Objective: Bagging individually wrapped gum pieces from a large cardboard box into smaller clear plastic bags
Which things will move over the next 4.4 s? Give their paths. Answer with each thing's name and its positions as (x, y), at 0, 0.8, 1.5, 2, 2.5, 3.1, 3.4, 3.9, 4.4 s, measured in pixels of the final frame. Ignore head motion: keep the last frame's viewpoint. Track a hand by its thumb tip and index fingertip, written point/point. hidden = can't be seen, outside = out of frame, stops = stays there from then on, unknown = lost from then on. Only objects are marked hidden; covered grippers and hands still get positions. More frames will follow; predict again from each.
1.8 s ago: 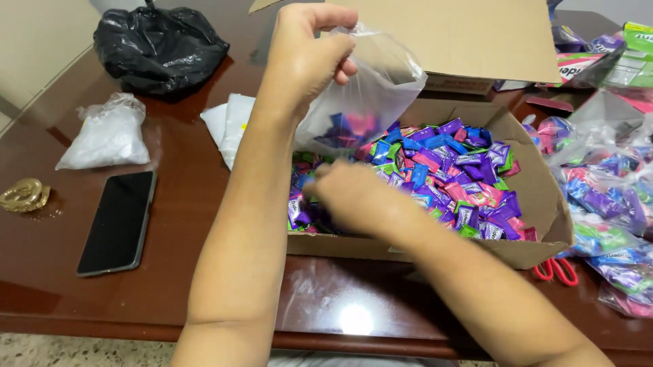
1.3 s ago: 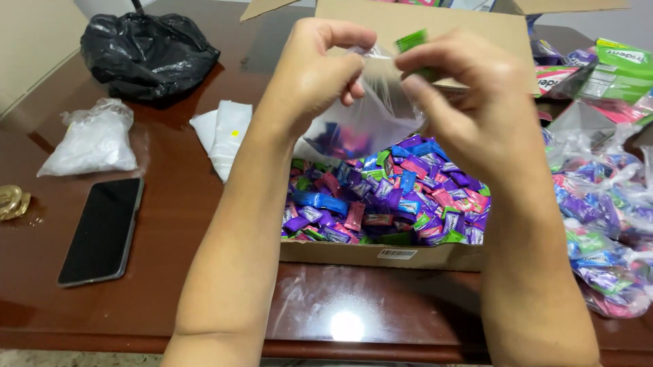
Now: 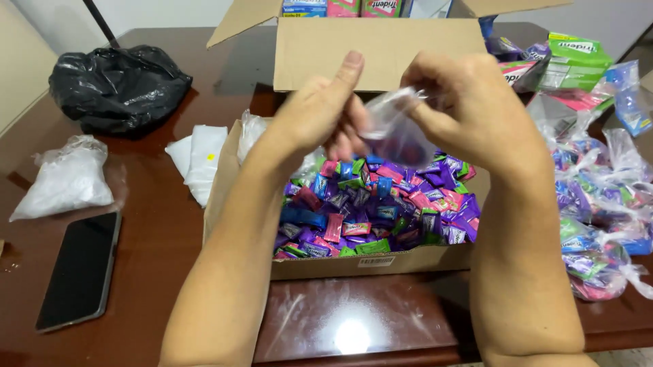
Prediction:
clear plastic bag filled with gum: (398, 131) (343, 36) (326, 75) (360, 127) (379, 128) (371, 118) (370, 101) (374, 111) (391, 118)
left hand: (360, 54)/(372, 140) (354, 42)/(372, 57) (369, 92)/(363, 91) (343, 108)/(360, 112) (362, 96)/(387, 89) (364, 90)/(356, 98) (377, 79)/(371, 86) (376, 62)/(371, 74) (391, 68)/(406, 77)
right hand: (410, 102)/(409, 97) (443, 101)/(460, 141) (397, 112)/(388, 116) (368, 93)/(361, 99) (382, 101)/(394, 71) (381, 96)/(393, 76) (385, 82)/(379, 76) (382, 75)/(375, 84) (402, 52)/(398, 63)

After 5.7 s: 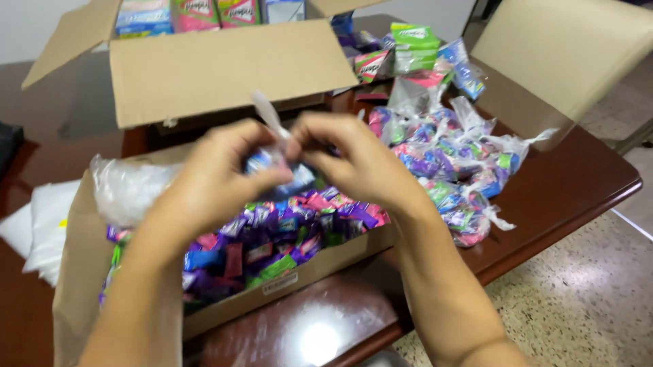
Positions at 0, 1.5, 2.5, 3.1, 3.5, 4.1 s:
small clear plastic bag: hidden hidden hidden (193, 177) (216, 166) (212, 166)
left hand: (292, 175)/(291, 149) (188, 181)/(191, 180) (202, 187)/(187, 155) (184, 186)/(184, 171) (166, 194)/(172, 183) (203, 133)/(210, 129)
right hand: (299, 157)/(293, 158) (218, 174)/(207, 176) (200, 169)/(202, 171) (203, 168)/(204, 164) (253, 132)/(262, 135) (201, 128)/(198, 106)

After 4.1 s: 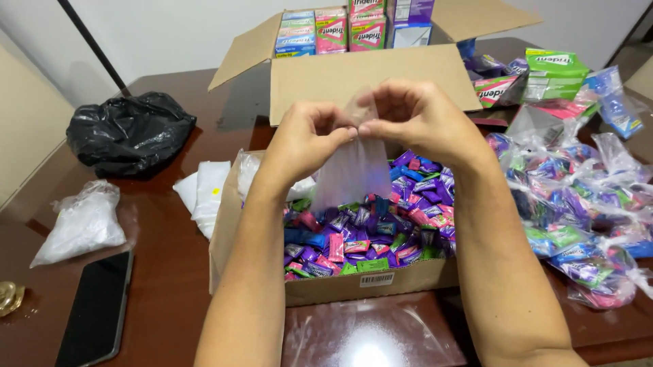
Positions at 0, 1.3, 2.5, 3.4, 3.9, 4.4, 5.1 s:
small clear plastic bag: (353, 163) (381, 135) (376, 135) (374, 152) (328, 159) (332, 155) (337, 162)
left hand: (350, 135)/(357, 132) (366, 159)/(373, 151) (374, 145)/(366, 110) (373, 125)/(354, 126) (302, 133)/(337, 138) (291, 137)/(333, 128) (321, 135)/(331, 135)
right hand: (356, 130)/(356, 113) (401, 94)/(434, 59) (377, 125)/(385, 101) (364, 145)/(378, 115) (370, 185)/(371, 174) (379, 216)/(374, 207) (381, 220)/(373, 209)

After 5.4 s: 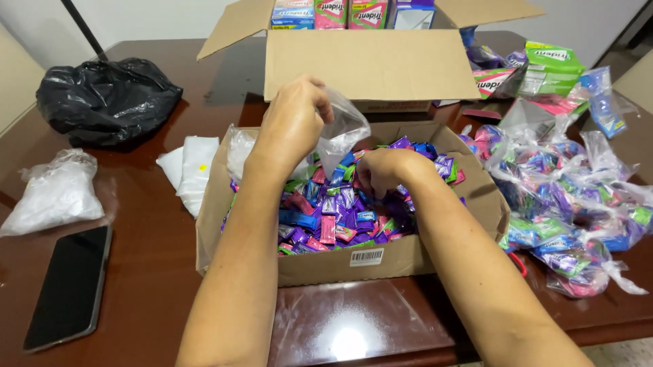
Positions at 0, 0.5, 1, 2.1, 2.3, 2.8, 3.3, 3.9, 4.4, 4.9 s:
small clear plastic bag: (341, 131) (337, 136) (338, 146) (350, 162) (355, 151) (355, 133) (368, 151) (341, 125) (338, 117) (371, 158)
blue wrapped gum pieces: hidden hidden hidden hidden hidden (390, 67) (355, 118) (326, 162) (325, 153) hidden
purple and blue wrapped gum pieces: hidden hidden hidden hidden hidden hidden hidden hidden (361, 182) (385, 102)
left hand: (309, 111)/(332, 126) (318, 115)/(330, 112) (338, 126)/(337, 129) (363, 121)/(351, 144) (365, 101)/(351, 149) (319, 126)/(353, 116) (343, 134)/(366, 115) (325, 122)/(325, 89) (319, 110)/(316, 81) (366, 127)/(369, 122)
right hand: (383, 198)/(371, 191) (355, 210)/(357, 192) (357, 161)/(367, 171) (349, 148)/(350, 150) (354, 146)/(357, 143) (382, 81)/(377, 79) (391, 126)/(374, 110) (354, 216)/(347, 194) (361, 188)/(351, 182) (377, 116)/(373, 109)

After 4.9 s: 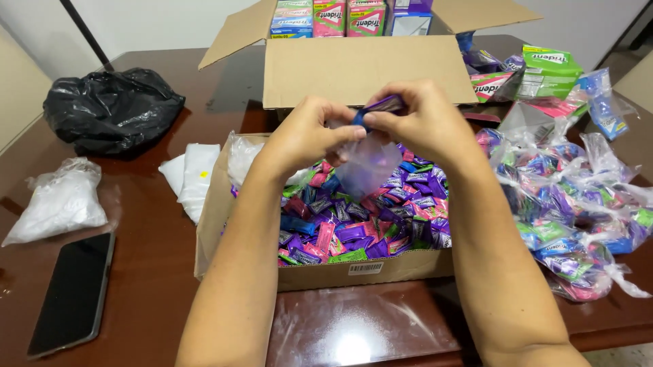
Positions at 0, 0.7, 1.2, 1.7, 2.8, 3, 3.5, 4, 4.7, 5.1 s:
small clear plastic bag: (365, 163) (355, 159) (327, 138) (327, 138) (345, 156) (344, 154) (339, 123) (344, 127) (359, 113) (359, 116)
blue wrapped gum pieces: hidden hidden hidden hidden hidden hidden hidden hidden (329, 132) (346, 147)
pink and green wrapped gum pieces: hidden hidden hidden (369, 203) (378, 102) (380, 98) (389, 93) hidden hidden hidden
left hand: (359, 133)/(363, 128) (359, 145)/(360, 107) (312, 120)/(312, 86) (316, 122)/(317, 89) (343, 127)/(348, 124) (339, 126)/(349, 120) (334, 97)/(321, 71) (336, 107)/(344, 70) (322, 103)/(327, 84) (293, 89)/(328, 56)
right hand: (370, 122)/(367, 115) (360, 123)/(356, 118) (374, 230)/(358, 209) (384, 203)/(366, 200) (374, 109)/(369, 84) (376, 98)/(372, 76) (383, 94)/(383, 78) (395, 127)/(356, 118) (342, 129)/(336, 107) (391, 168)/(369, 158)

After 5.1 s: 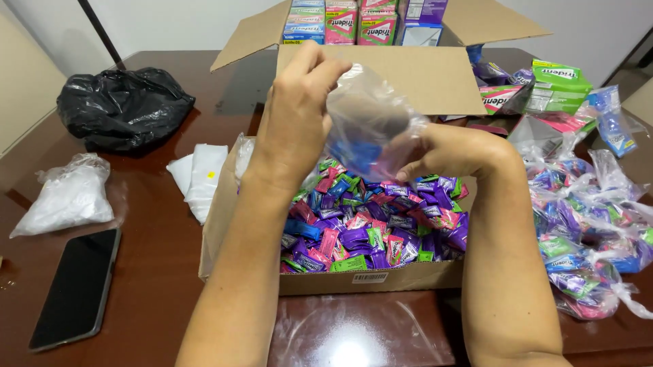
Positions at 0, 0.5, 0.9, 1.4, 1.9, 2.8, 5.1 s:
small clear plastic bag: (371, 124) (353, 106) (370, 152) (332, 162) (330, 176) stops
left hand: (309, 95)/(345, 65) (310, 68)/(350, 30) (361, 97)/(360, 91) (325, 124)/(331, 120) (327, 143)/(339, 148) (330, 152)/(351, 135) (298, 143)/(332, 150)
right hand: (400, 177)/(378, 166) (383, 142)/(367, 112) (377, 141)/(375, 119) (343, 194)/(340, 183) (354, 200)/(351, 194) (362, 134)/(360, 140) (518, 242)/(495, 207)

